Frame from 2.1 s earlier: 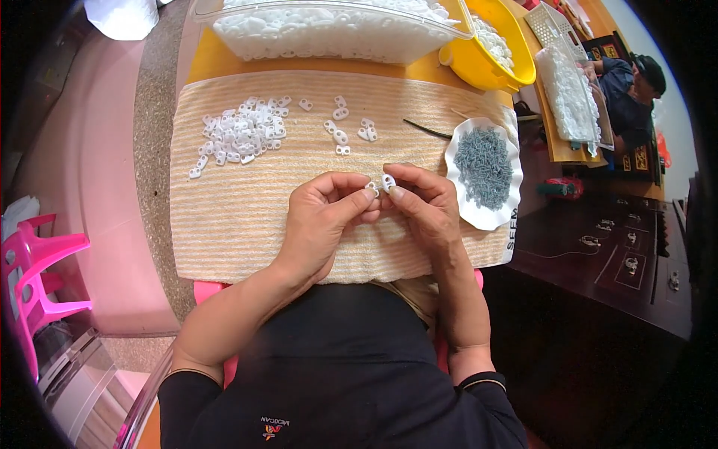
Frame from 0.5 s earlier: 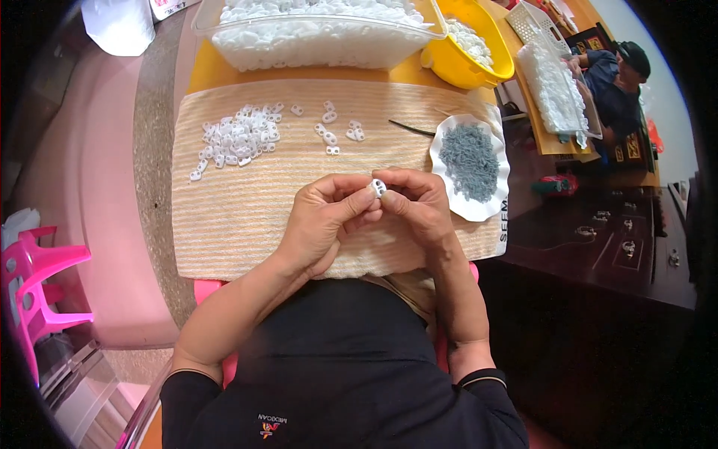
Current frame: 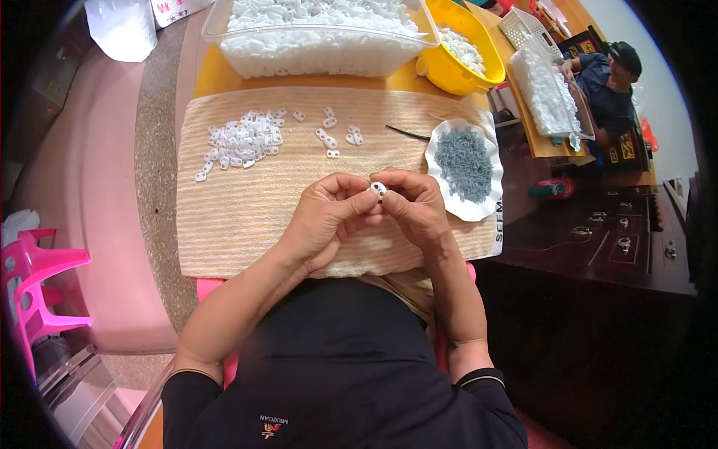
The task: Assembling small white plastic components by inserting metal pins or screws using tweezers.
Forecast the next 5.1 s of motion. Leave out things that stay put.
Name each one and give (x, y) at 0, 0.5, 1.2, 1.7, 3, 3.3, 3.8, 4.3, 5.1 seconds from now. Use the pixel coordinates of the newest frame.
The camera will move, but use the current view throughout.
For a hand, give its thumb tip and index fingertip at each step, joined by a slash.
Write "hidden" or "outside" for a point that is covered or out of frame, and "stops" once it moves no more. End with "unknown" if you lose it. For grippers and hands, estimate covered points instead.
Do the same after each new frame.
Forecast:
left hand: (368, 193)/(368, 185) (373, 193)/(371, 189) (374, 198)/(369, 201) (370, 190)/(370, 194) (367, 185)/(369, 188) (366, 187)/(367, 190) (370, 189)/(370, 193) (370, 186)/(370, 191) (321, 154)/(323, 146)
right hand: (385, 198)/(373, 180) (390, 204)/(378, 183) (384, 210)/(374, 190) (379, 198)/(375, 189) (428, 156)/(423, 151) (478, 81)/(476, 70) (462, 334)/(420, 292) unknown

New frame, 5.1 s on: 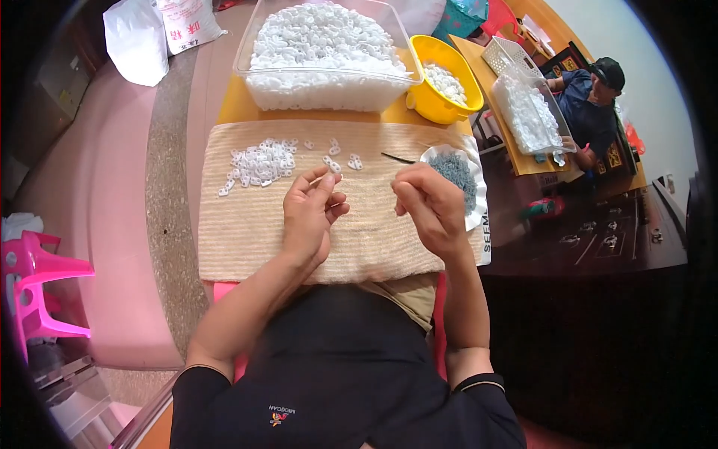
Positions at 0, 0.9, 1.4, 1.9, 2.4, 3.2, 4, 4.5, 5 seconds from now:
small white plastic insert: (338, 177) (338, 177) (343, 180) (349, 183) (355, 200) (366, 205) (369, 211) stops
left hand: (328, 176)/(330, 170) (318, 171)/(315, 165) (324, 172)/(319, 166) (341, 180)/(344, 180) (347, 189)/(351, 193) (360, 202)/(362, 197) (364, 207)/(365, 203) (365, 209)/(366, 204) (368, 212)/(369, 207)
right hand: (401, 189)/(400, 193) (360, 176)/(359, 168) (345, 179)/(350, 180) (353, 184)/(350, 188) (364, 212)/(365, 201) (438, 226)/(448, 212) (433, 226)/(442, 212) (434, 224)/(439, 218) (436, 224)/(439, 219)

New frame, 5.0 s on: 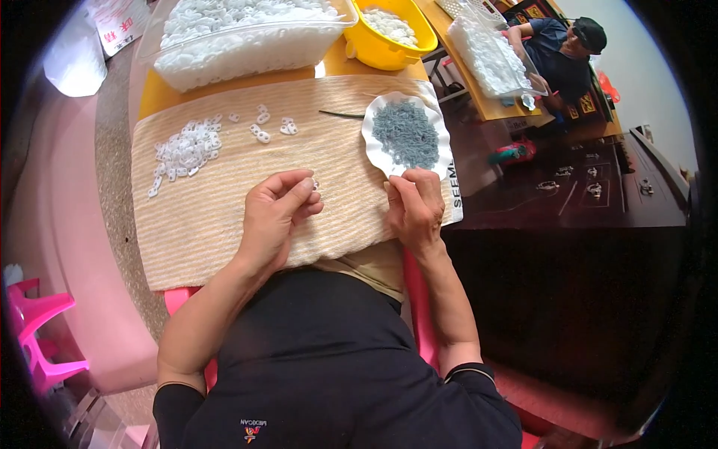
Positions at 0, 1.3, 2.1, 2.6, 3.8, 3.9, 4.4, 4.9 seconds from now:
small white plastic insert: (314, 184) (326, 188) (326, 194) (326, 198) (327, 192) stops
left hand: (308, 182)/(310, 175) (319, 189)/(322, 182) (321, 193)/(325, 186) (323, 196)/(325, 191) (322, 191)/(325, 186) (321, 191)/(323, 186) (323, 195)/(326, 189) (321, 188)/(325, 185)
right hand: (393, 183)/(396, 177) (337, 187)/(331, 188) (333, 190)/(332, 195) (333, 193)/(330, 200) (335, 190)/(326, 190) (335, 188)/(327, 193) (334, 190)/(327, 198) (345, 182)/(330, 184)

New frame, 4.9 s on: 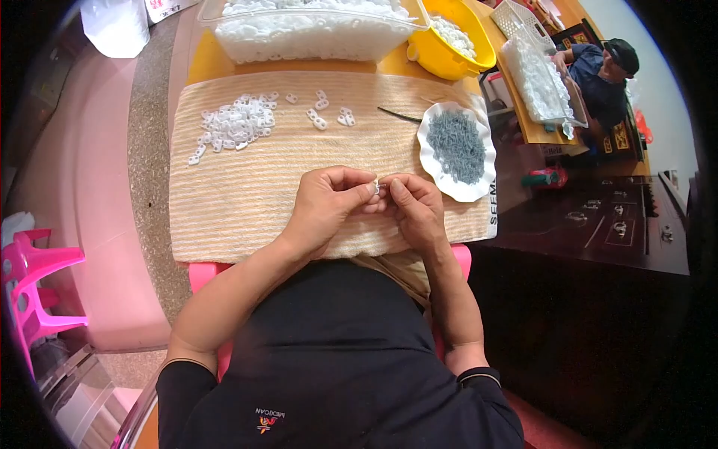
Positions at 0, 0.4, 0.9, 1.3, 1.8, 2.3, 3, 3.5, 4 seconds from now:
small white plastic insert: (376, 187) (352, 153) (290, 112) (298, 115) (311, 124) (324, 133) (327, 134) (330, 138) hidden
white plastic cord-lock shell: (320, 122) (320, 122) (320, 122) (339, 137) (368, 150) (367, 155) (361, 162) (360, 164) hidden
left hand: (373, 185)/(376, 182) (347, 158)/(350, 149) (283, 116)/(283, 110) (291, 119)/(291, 112) unknown
right hand: (396, 182)/(380, 182) (380, 177)/(374, 176) (326, 129)/(331, 122) (339, 144)/(344, 136) (368, 155)/(366, 146) (371, 161)/(366, 151) (379, 175)/(373, 161) (370, 169)/(370, 160) (377, 175)/(369, 162)

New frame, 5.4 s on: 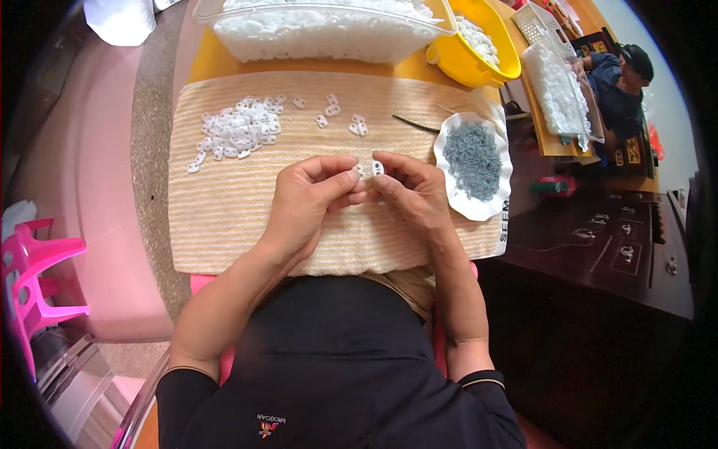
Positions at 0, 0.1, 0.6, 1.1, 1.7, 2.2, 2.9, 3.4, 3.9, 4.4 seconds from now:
small white plastic insert: (359, 171) (360, 172) (361, 178) (362, 180) (367, 183) (368, 185) (380, 191) (383, 193) hidden hidden
white plastic cord-lock shell: (378, 168) (378, 169) (380, 174) (379, 176) (375, 182) (376, 186) (387, 192) (389, 193) (387, 200) (396, 199)
left hand: (351, 172)/(355, 165) (353, 174)/(356, 167) (355, 177)/(358, 172) (357, 178)/(360, 175) (362, 183)/(364, 178) (364, 185)/(368, 181) (373, 193)/(377, 185) (377, 193)/(376, 192) (380, 202)/(378, 202) (384, 201)/(383, 203)
right hand: (377, 180)/(373, 157) (378, 180)/(373, 157) (380, 185)/(374, 161) (380, 188)/(374, 165) (377, 194)/(369, 171) (378, 197)/(370, 173) (390, 202)/(381, 177) (391, 207)/(382, 178) (389, 216)/(381, 188) (394, 212)/(390, 194)

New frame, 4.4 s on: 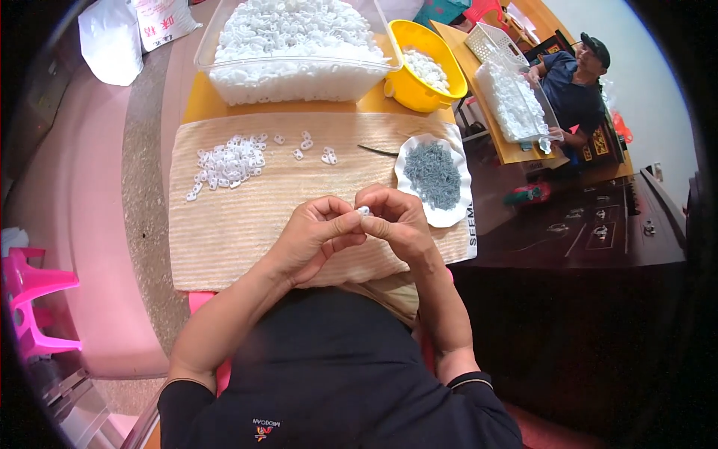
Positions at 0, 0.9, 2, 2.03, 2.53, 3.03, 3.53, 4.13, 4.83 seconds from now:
white plastic cord-lock shell: (363, 211) (384, 216) (383, 231) (384, 230) hidden hidden hidden hidden hidden
right hand: (363, 221)/(359, 208) (382, 222)/(379, 209) (377, 235)/(372, 225) (377, 234)/(372, 223) (412, 189)/(406, 187) (443, 113)/(442, 106) (427, 198)/(429, 189) (392, 193)/(394, 184) (310, 158)/(304, 148)

